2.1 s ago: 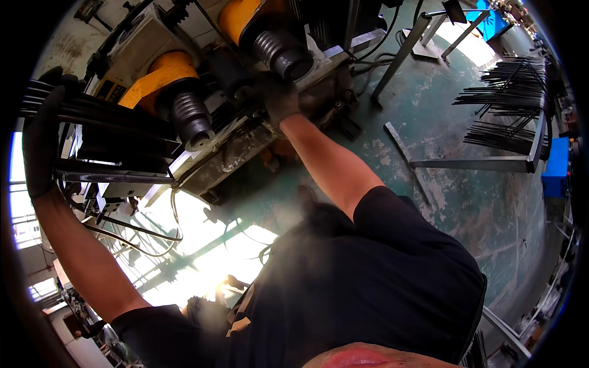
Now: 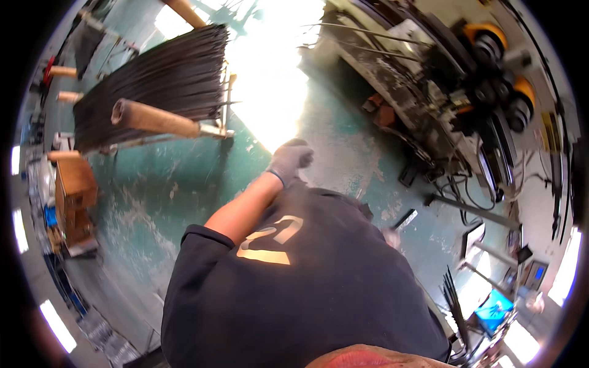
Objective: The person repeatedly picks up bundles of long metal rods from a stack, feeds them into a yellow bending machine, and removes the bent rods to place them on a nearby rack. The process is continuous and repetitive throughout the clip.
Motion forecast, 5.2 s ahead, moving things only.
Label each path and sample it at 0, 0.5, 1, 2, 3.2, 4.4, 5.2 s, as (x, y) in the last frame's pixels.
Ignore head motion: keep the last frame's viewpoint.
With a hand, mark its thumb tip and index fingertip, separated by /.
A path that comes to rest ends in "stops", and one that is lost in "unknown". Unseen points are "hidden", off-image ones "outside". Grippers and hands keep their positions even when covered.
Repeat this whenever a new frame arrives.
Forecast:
bundle of dark metal rods: hidden hidden hidden (157, 122) (207, 109) (408, 70) (428, 75)
left hand: (311, 152)/(309, 149) (203, 155)/(204, 154) (172, 133)/(173, 132) (181, 125)/(184, 125) (176, 61)/(176, 61) outside outside
right hand: (384, 234)/(389, 234) (259, 103)/(273, 88) (213, 114)/(220, 104) (196, 106)/(203, 105) (435, 155)/(435, 150) (482, 133)/(476, 133) (484, 106)/(481, 110)

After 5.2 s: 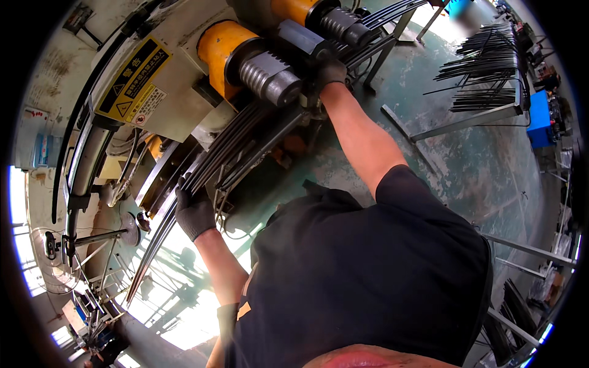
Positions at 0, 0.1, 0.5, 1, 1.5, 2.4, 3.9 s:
bundle of dark metal rods: (262, 109) (263, 108) (266, 111) (265, 115) (269, 112) (242, 129) (278, 114)
left hand: (174, 193)/(177, 181) (164, 203)/(165, 190) (166, 198)/(167, 188) (170, 197)/(173, 186) (160, 221)/(163, 204) (129, 278)/(125, 272) (218, 207)/(218, 204)
right hand: (313, 55)/(315, 58) (316, 54)/(316, 57) (343, 72)/(334, 73) (363, 118)/(356, 125) (345, 128)/(341, 135) (344, 178)/(341, 187) (334, 149)/(336, 147)

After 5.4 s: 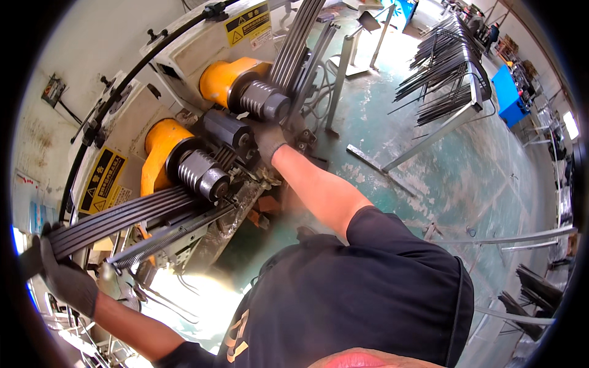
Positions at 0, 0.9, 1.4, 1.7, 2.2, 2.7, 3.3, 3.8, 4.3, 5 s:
bundle of dark metal rods: (235, 166) (237, 167) (236, 165) (236, 167) (236, 164) (235, 168) (229, 179) (225, 175) (402, 163) (465, 104)
left hand: (41, 242)/(40, 228) (84, 87)/(79, 91) (88, 87)/(81, 86) (66, 80)/(67, 67) (63, 99)/(59, 83) (69, 142)/(71, 132) (63, 149)/(65, 137) (56, 164)/(53, 143) (231, 288)/(224, 269) (400, 173)/(394, 167)
right hand: (243, 120)/(247, 116) (241, 122)/(246, 115) (243, 123)/(246, 116) (244, 117)/(244, 118) (241, 122)/(242, 121) (246, 130)/(245, 132) (244, 136)/(241, 138) (243, 142)/(244, 139) (417, 129)/(415, 132) (469, 82)/(470, 81)

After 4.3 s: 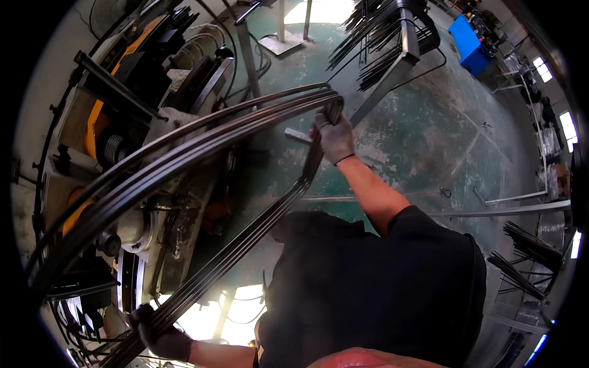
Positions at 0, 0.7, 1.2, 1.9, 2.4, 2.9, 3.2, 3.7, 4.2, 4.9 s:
bundle of dark metal rods: (315, 156) (416, 56) hidden hidden hidden hidden hidden hidden hidden hidden
left hand: (142, 322)/(135, 308) (309, 171)/(303, 164) (305, 265)/(298, 264) outside outside outside outside outside outside outside
right hand: (319, 113)/(318, 117) (411, 34)/(413, 33) (362, 126)/(364, 117) (254, 352)/(239, 351) outside outside outside outside outside (232, 317)/(230, 314)

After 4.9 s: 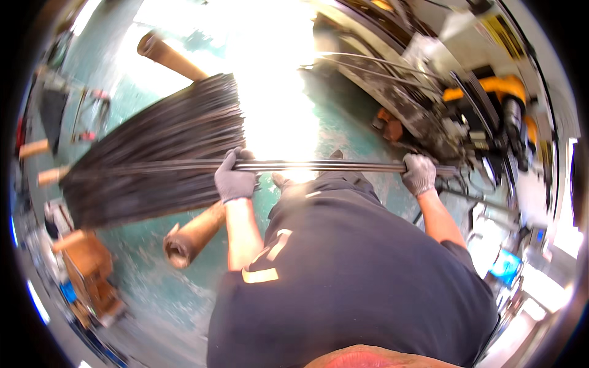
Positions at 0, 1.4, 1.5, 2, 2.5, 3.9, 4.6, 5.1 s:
bundle of dark metal rods: (253, 166) (454, 106) (456, 108) (448, 103) (447, 105) (462, 122) (475, 117) (475, 102)
left hand: (230, 154)/(232, 150) outside/(392, 0) (391, 5)/(400, 10) (430, 29)/(439, 36) (422, 28)/(428, 31) (415, 18)/(417, 19) (409, 11)/(410, 13) outside
right hand: (402, 163)/(410, 166) (508, 159)/(505, 154) (512, 154)/(510, 148) (501, 143)/(495, 145) (495, 141)/(492, 140) (498, 147)/(491, 142) (451, 172)/(444, 172) (415, 184)/(406, 187)

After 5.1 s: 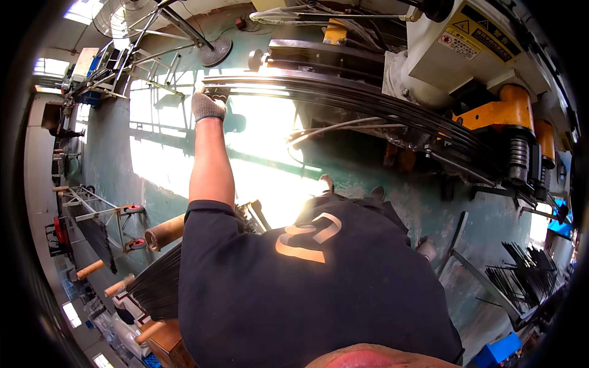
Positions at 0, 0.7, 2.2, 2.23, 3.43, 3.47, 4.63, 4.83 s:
bundle of dark metal rods: (469, 145) (468, 143) (459, 133) (459, 133) (480, 134) (482, 134) (492, 129) (494, 132)
left hand: (202, 85)/(211, 77) (199, 76)/(205, 72) (337, 144)/(337, 138) (340, 145)/(340, 139) outside outside unknown
right hand: (430, 235)/(422, 240) (427, 240)/(421, 242) (440, 223)/(433, 228) (443, 223)/(436, 228) (523, 162)/(517, 156) (523, 160)/(517, 155) (529, 164)/(527, 160) (529, 165)/(527, 162)

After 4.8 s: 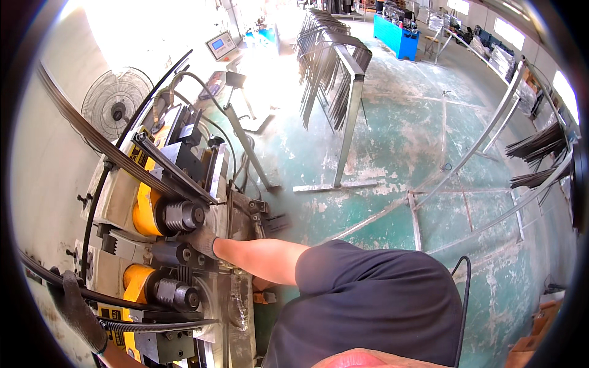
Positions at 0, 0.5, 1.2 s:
bundle of dark metal rods: (184, 265) (181, 271) (196, 273)
left hand: (64, 273)/(56, 268) (61, 270)/(55, 265) (44, 274)/(39, 267)

